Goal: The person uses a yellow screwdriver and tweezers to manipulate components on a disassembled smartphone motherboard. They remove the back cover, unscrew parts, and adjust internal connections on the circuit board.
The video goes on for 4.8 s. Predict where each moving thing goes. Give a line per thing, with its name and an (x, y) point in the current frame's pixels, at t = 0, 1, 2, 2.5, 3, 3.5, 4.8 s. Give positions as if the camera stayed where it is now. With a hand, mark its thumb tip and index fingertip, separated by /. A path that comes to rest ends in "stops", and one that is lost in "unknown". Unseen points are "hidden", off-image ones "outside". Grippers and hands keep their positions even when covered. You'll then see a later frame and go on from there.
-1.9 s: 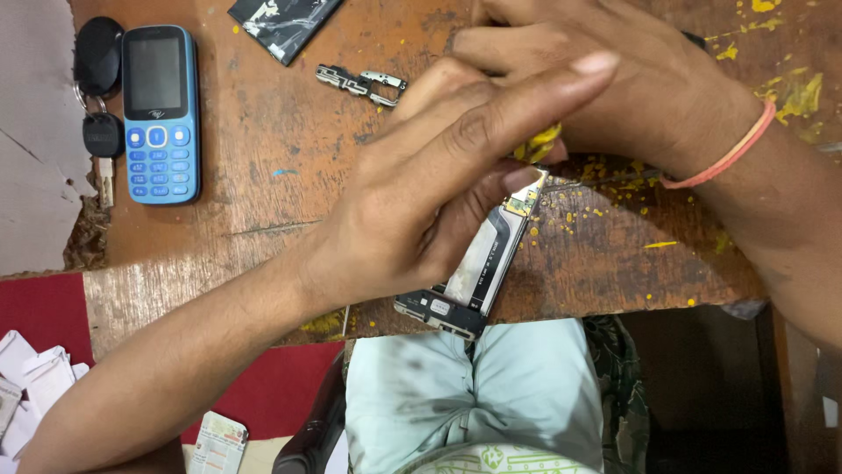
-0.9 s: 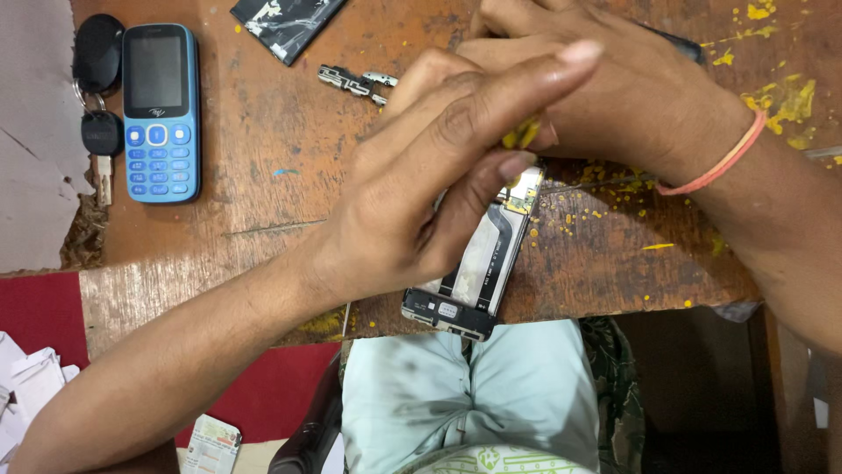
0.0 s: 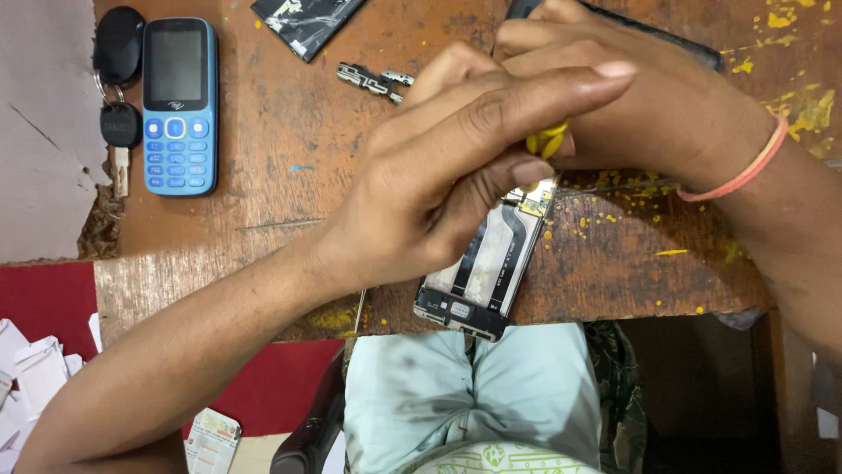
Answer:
yellow screwdriver: (546, 142) hidden hidden hidden hidden hidden (540, 166)
left hand: (548, 176)/(584, 105) (546, 239)/(595, 179) (517, 240)/(593, 182) (536, 255)/(609, 219) (528, 253)/(621, 216) (564, 251)/(580, 208) (545, 193)/(578, 136)
right hand: (518, 144)/(518, 120) (501, 164)/(504, 157) (503, 172)/(506, 158) (493, 172)/(502, 167) (494, 171)/(491, 163) (496, 155)/(495, 151) (503, 147)/(509, 140)

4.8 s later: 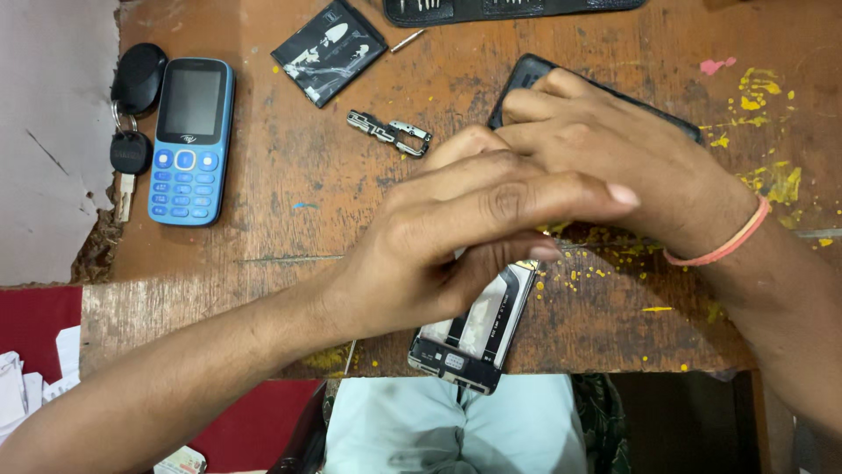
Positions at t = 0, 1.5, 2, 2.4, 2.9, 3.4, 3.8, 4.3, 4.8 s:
yellow screwdriver: (555, 229) (471, 122) (436, 105) (449, 119) (454, 134) (453, 140) (458, 143) (460, 144) (476, 140)
left hand: (556, 252)/(594, 207) (452, 160)/(466, 90) (424, 132)/(437, 68) (432, 144)/(452, 85) (436, 150)/(461, 93) (435, 161)/(463, 101) (440, 164)/(467, 109) (440, 162)/(465, 99) (480, 156)/(461, 74)
right hand: (511, 201)/(515, 194) (568, 122)/(566, 95) (565, 128)/(566, 107) (567, 124)/(571, 103) (553, 201)/(542, 181) (551, 225)/(538, 206) (547, 222)/(532, 200) (554, 211)/(540, 188) (561, 228)/(544, 200)

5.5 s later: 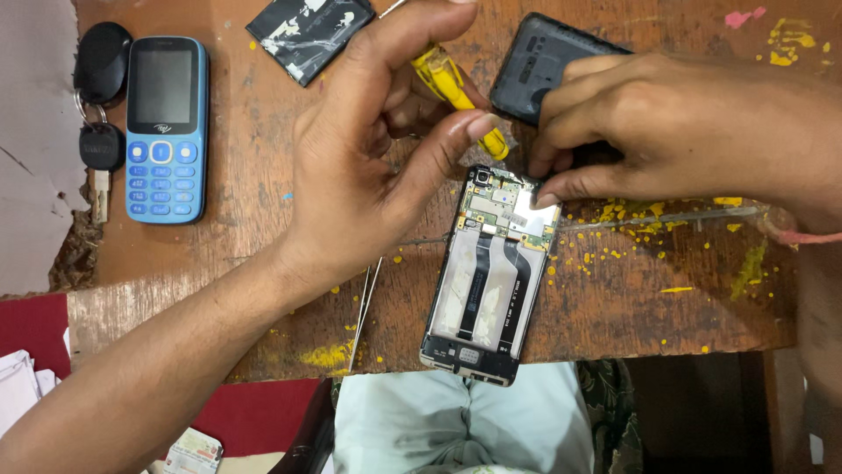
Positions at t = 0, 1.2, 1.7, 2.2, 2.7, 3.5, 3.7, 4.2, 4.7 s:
left hand: (470, 122)/(446, 24) (475, 129)/(449, 34) (475, 116)/(440, 20) (472, 123)/(437, 25) (477, 134)/(454, 39) (472, 130)/(445, 38) stops
right hand: (556, 208)/(545, 179) (556, 200)/(541, 169) (549, 195)/(532, 168) (544, 197)/(532, 168) (555, 188)/(528, 167) (545, 193)/(523, 170) (547, 195)/(524, 170) stops

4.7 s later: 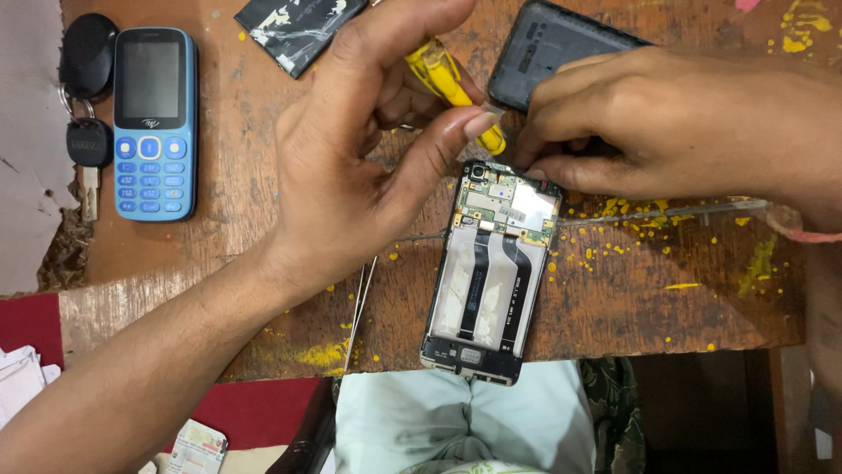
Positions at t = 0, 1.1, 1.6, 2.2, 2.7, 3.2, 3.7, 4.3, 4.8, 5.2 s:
left hand: (465, 121)/(431, 23) (462, 131)/(434, 33) (460, 138)/(432, 42) (470, 130)/(438, 34) (464, 133)/(442, 37) (477, 126)/(439, 27) (479, 127)/(439, 32) (469, 121)/(429, 13) (467, 131)/(428, 31) (467, 130)/(434, 35)

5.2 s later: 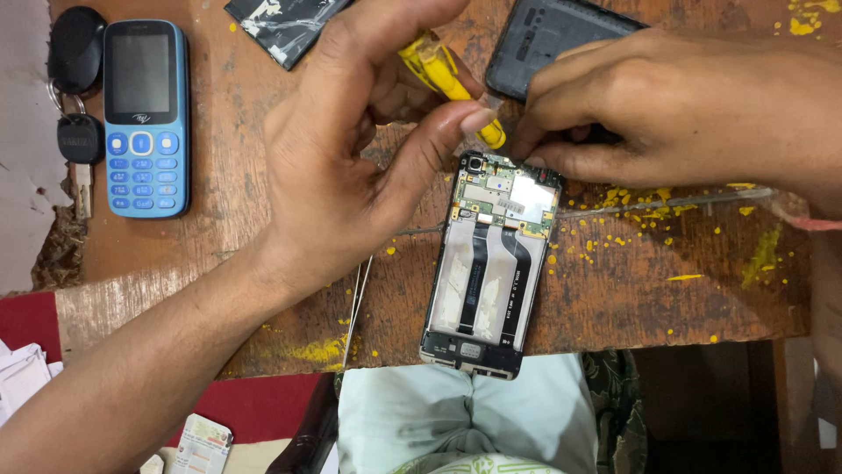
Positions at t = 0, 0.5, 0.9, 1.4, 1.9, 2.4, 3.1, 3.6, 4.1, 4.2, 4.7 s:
yellow screwdriver: (457, 92) (455, 94) (458, 97) (455, 98) (456, 98) (458, 100) (459, 101) stops
left hand: (459, 122)/(420, 23) (448, 136)/(422, 34) (461, 128)/(429, 24) (462, 127)/(424, 28) (460, 124)/(430, 26) (470, 126)/(437, 35) (441, 140)/(427, 57) (445, 136)/(432, 50) stops

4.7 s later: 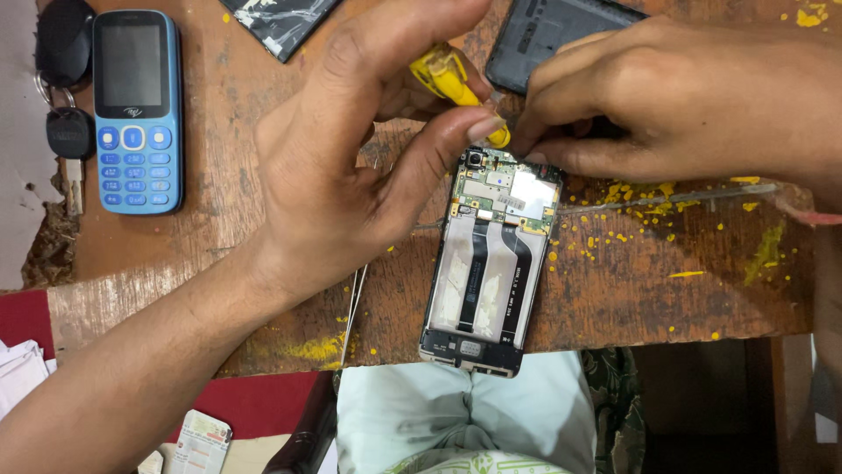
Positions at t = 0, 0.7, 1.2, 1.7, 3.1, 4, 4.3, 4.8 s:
yellow screwdriver: (462, 96) (461, 93) (459, 92) (458, 94) (413, 55) (426, 64) (445, 85) (450, 100)
left hand: (443, 123)/(425, 32) (442, 122)/(423, 31) (446, 121)/(422, 32) (443, 119)/(421, 27) (410, 89)/outside (411, 112)/(379, 2) (430, 128)/(411, 21) (438, 133)/(429, 28)
right hand: (557, 172)/(522, 149) (557, 172)/(525, 147) (553, 172)/(526, 149) (553, 177)/(528, 154) (541, 181)/(519, 157) (555, 167)/(513, 158) (562, 161)/(529, 152) (548, 174)/(520, 157)

